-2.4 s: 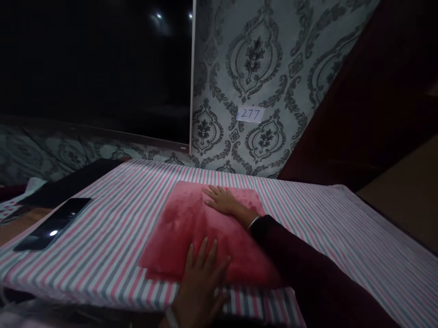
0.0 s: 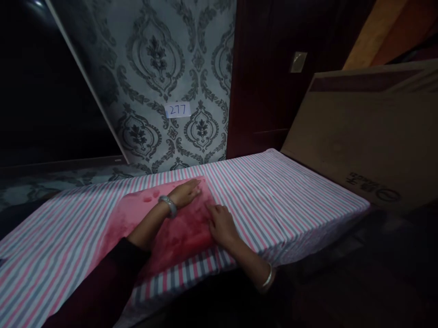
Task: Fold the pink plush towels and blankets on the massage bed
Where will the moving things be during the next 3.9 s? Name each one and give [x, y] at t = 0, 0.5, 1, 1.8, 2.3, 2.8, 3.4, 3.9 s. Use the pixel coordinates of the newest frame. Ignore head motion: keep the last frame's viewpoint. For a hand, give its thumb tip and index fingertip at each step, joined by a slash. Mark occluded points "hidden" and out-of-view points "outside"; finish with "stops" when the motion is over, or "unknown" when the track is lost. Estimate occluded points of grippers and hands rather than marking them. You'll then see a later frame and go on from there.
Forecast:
left hand: [200, 193]/[200, 183] [204, 188]/[202, 180] [204, 176]/[201, 173] [176, 206]/[175, 192] unknown
right hand: [209, 220]/[205, 203] [194, 238]/[192, 215] [194, 237]/[193, 215] [185, 212]/[184, 198] [179, 207]/[180, 192] [173, 228]/[170, 213] [210, 230]/[207, 214] [224, 243]/[212, 225]

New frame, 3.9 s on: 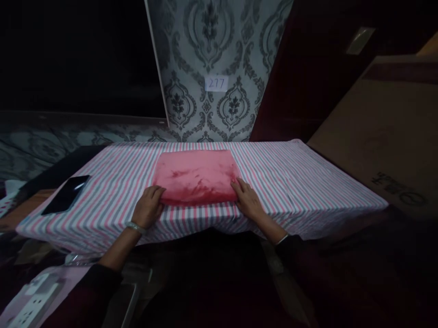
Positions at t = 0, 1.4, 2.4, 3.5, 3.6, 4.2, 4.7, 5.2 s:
folded pink plush towel: [196, 175] [199, 186] stops
right hand: [239, 199]/[231, 184] [222, 154]/[222, 151] [210, 161]/[209, 155] [219, 221]/[209, 202] [221, 215]/[211, 198] [216, 187]/[210, 175] [219, 215]/[210, 196] [186, 205]/[177, 192]

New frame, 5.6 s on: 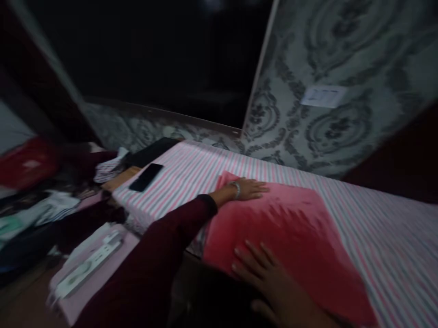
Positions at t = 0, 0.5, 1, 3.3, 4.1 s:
folded pink plush towel: [277, 232] [277, 232] [277, 232] [261, 221] [302, 200]
left hand: [260, 197]/[266, 191] [243, 199]/[249, 189] [241, 195]/[248, 188] [231, 174]/[226, 176] [230, 196]/[238, 187]
right hand: [248, 305]/[233, 263] [215, 249]/[205, 223] [212, 282]/[198, 254] unknown

